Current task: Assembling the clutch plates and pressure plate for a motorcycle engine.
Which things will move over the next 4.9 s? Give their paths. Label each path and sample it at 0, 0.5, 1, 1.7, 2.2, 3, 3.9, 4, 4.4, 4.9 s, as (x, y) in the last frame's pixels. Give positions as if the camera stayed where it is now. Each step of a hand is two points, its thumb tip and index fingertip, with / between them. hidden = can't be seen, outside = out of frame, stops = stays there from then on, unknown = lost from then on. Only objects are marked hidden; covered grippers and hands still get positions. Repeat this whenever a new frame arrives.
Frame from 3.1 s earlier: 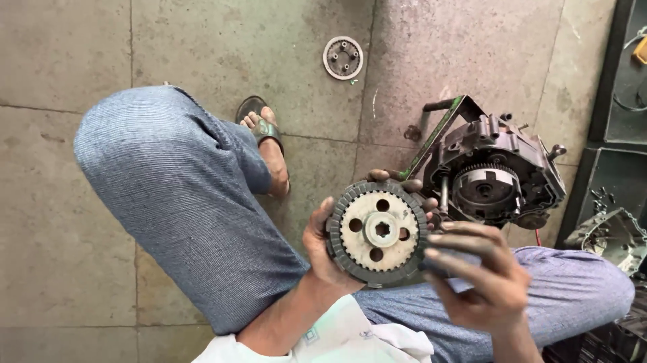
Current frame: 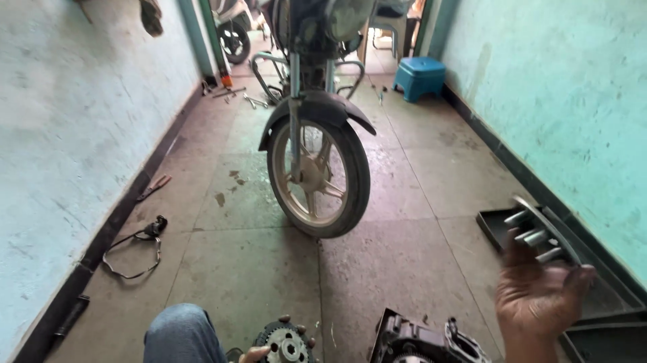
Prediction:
round metal pressure plate with four posts: (546, 234) (569, 252) (595, 261) (363, 325) (367, 340) (363, 354) (346, 358) (345, 357) (343, 354) (342, 340)
right hand: (572, 265)/(524, 241) (613, 250)/(544, 249) (530, 291)/outside outside/(403, 321) outside/(364, 300) outside outside outside outside/(360, 355) outside/(376, 361)

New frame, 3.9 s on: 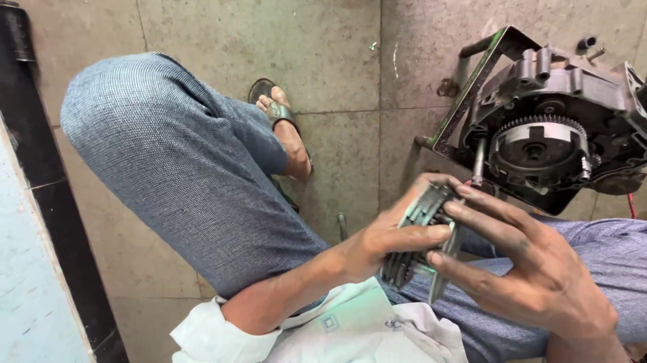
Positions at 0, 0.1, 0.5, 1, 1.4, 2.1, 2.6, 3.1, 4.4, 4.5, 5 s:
clutch hub with stacked friction plates: (414, 237) (416, 238) (407, 225) (409, 211) (430, 209) (412, 205) (417, 205) (373, 218) (403, 238) (406, 241) (403, 222)
round metal pressure plate with four posts: (443, 252) (443, 251) (427, 230) (424, 204) (434, 200) (418, 197) (422, 196) (390, 218) (419, 237) (420, 239) (406, 218)
left hand: (436, 228)/(457, 184) (441, 229)/(461, 187) (425, 191)/(453, 194) (385, 161)/(430, 166) (399, 201)/(407, 167) (360, 181)/(380, 177) (368, 184)/(387, 167) (345, 168)/(391, 176) (374, 181)/(411, 188) (376, 184)/(414, 189) (381, 184)/(396, 179)
right hand: (455, 270)/(435, 258) (448, 271)/(433, 254) (444, 257)/(430, 208) (447, 242)/(453, 216) (463, 245)/(479, 207) (442, 221)/(445, 188) (454, 229)/(450, 203) (368, 257)/(411, 250) (418, 296)/(445, 257) (413, 290)/(445, 234) (429, 257)/(447, 214)

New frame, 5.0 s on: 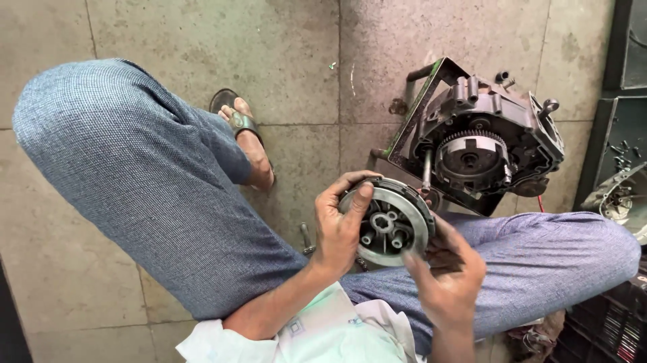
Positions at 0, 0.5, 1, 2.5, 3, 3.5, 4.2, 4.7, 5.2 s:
clutch hub with stacked friction plates: (386, 221) (388, 211) (391, 267) (385, 234) (385, 220) (382, 226) (382, 233) (387, 234) (396, 244)
round metal pressure plate with four posts: (389, 217) (390, 207) (402, 263) (387, 227) (387, 218) (382, 224) (382, 230) (387, 233) (396, 244)
left hand: (367, 185)/(378, 180) (376, 185)/(371, 167) (355, 237)/(388, 220) (383, 224)/(381, 197) (381, 204)/(376, 185) (381, 203)/(379, 192) (380, 204)/(384, 201) (387, 208)/(390, 209) (402, 214)/(405, 221)
right hand: (412, 252)/(425, 212) (414, 233)/(427, 208) (418, 314)/(450, 270) (412, 244)/(424, 220) (409, 236)/(420, 223) (405, 235)/(399, 211) (411, 244)/(401, 219) (414, 272)/(401, 252) (417, 276)/(397, 271)

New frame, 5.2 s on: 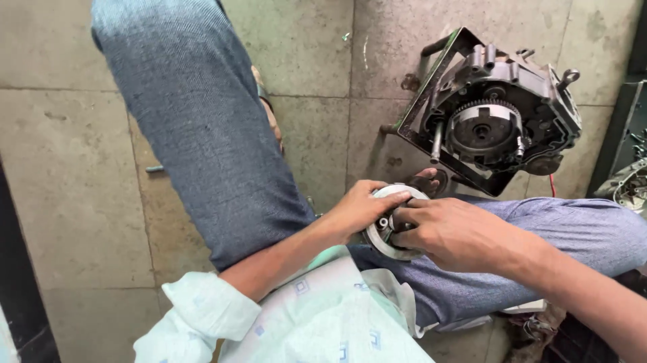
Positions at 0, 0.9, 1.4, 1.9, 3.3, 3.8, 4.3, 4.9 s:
clutch hub with stacked friction plates: (397, 222) (393, 225) (398, 243) (397, 201) (415, 232) (402, 220) (397, 206) (388, 186)
round metal pressure plate with four posts: (397, 222) (393, 226) (399, 251) (395, 206) (408, 239) (395, 226) (391, 211) (383, 189)
left hand: (404, 193)/(406, 202) (398, 195)/(408, 203) (393, 203)/(414, 201) (376, 186)/(382, 176) (379, 214)/(404, 204) (368, 194)/(391, 188) (357, 185)/(378, 178) (356, 163)/(366, 156)
right hand: (418, 249)/(399, 245) (426, 245)/(409, 217) (432, 254)/(415, 226) (405, 219)/(409, 194) (441, 223)/(423, 197) (430, 254)/(442, 200) (415, 236)/(429, 198) (402, 201)/(411, 185)

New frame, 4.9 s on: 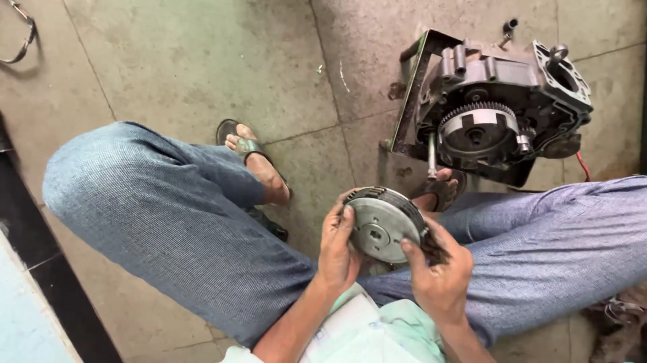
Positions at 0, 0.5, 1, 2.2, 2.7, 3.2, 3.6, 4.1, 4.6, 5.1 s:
clutch hub with stacked friction plates: (386, 224) (395, 245) (396, 243) (397, 231) (414, 218) (445, 214) (443, 208) (431, 223) (432, 230) (446, 213)
round metal pressure plate with four posts: (382, 229) (395, 243) (396, 239) (398, 228) (415, 215) (445, 210) (444, 204) (432, 220) (433, 225) (447, 206)
left hand: (348, 208)/(361, 194) (380, 259)/(386, 210) (382, 266)/(382, 222) (383, 238)/(386, 205) (400, 225)/(401, 191) (427, 218)/(425, 190) (426, 209)/(412, 181) (422, 220)/(417, 189) (422, 247)/(437, 224) (427, 228)/(433, 212)
right hand: (402, 240)/(412, 218) (389, 299)/(404, 277) (409, 254)/(413, 231) (425, 247)/(430, 220) (428, 245)/(434, 222) (459, 235)/(482, 218) (465, 223)/(474, 204) (463, 237)/(461, 213) (459, 241)/(460, 223) (466, 227)/(472, 210)

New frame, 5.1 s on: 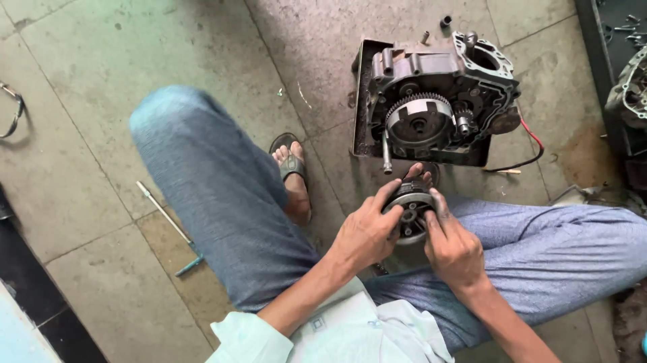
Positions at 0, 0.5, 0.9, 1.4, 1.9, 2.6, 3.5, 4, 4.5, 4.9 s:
clutch hub with stacked friction plates: (409, 212) (426, 136) (429, 127) (428, 127) (423, 123) (418, 124) (414, 125) (419, 126) stops
round metal pressure plate with four posts: (409, 206) (425, 128) (428, 120) (428, 121) (424, 116) (418, 117) (414, 119) (419, 120) stops
left hand: (394, 229)/(395, 213) (403, 153)/(407, 145) (410, 140)/(409, 136) (413, 134)/(406, 134) (411, 135)/(406, 132) (406, 138)/(402, 137) (405, 143)/(400, 140) (401, 138)/(397, 134) (404, 140)/(399, 123) (402, 141)/(400, 119)
right hand: (431, 222)/(432, 206) (444, 150)/(447, 138) (444, 141)/(448, 130) (445, 142)/(450, 128) (443, 131)/(445, 127) (436, 132)/(437, 126) (430, 132)/(430, 126) (432, 134)/(435, 130) stops

